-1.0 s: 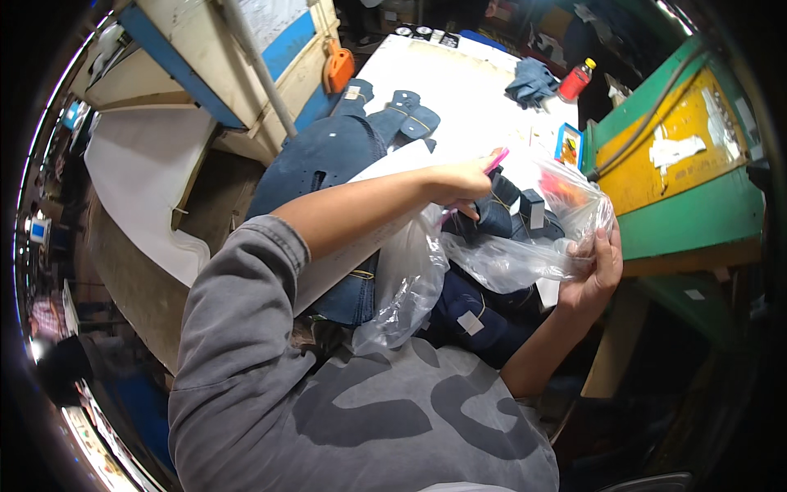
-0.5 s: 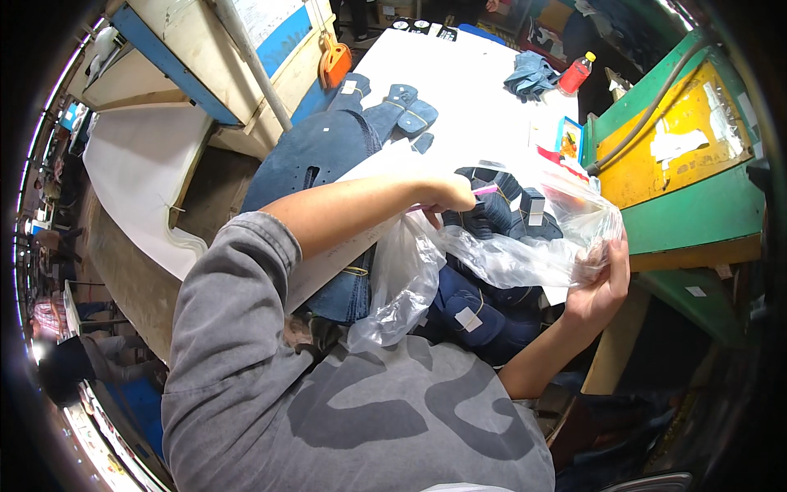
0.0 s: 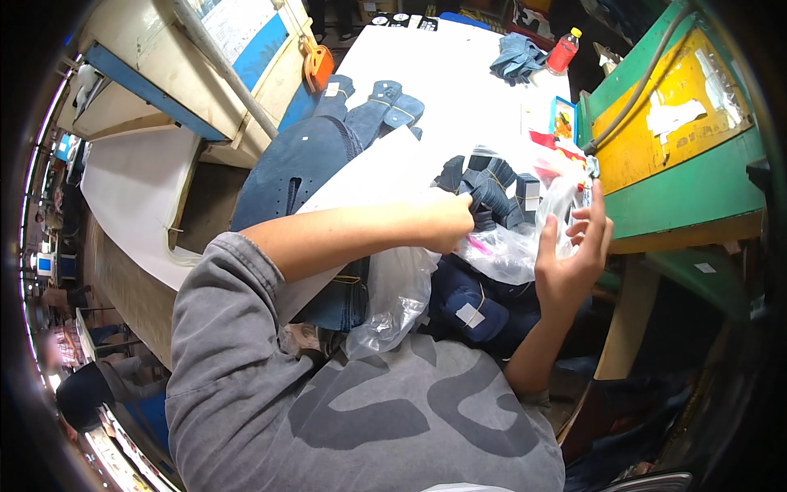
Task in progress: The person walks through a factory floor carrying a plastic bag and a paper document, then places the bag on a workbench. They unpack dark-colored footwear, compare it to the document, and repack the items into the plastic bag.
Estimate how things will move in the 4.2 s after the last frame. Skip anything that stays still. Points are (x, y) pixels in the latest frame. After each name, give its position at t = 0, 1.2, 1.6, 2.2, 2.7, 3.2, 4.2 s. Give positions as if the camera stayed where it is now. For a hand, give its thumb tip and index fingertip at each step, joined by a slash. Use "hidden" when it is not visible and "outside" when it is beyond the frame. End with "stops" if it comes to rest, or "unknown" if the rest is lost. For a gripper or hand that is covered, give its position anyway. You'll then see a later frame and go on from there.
clear plastic bag: (498, 255) (466, 213) (481, 196) (476, 234) (452, 227) (470, 228) (455, 237)
pink pen: (475, 242) (481, 164) (473, 145) (438, 211) (345, 258) (452, 235) (437, 169)
left hand: (451, 250)/(455, 230) (461, 171)/(466, 169) (449, 157)/(454, 147) (416, 220)/(406, 204) (406, 279)/(415, 269) (412, 259)/(420, 240) (422, 215)/(417, 136)
right hand: (560, 223)/(590, 187) (530, 195)/(525, 191) (571, 189)/(576, 189) (574, 213)/(577, 214) (448, 147)/(430, 134) (448, 151)/(450, 133) (515, 194)/(510, 175)

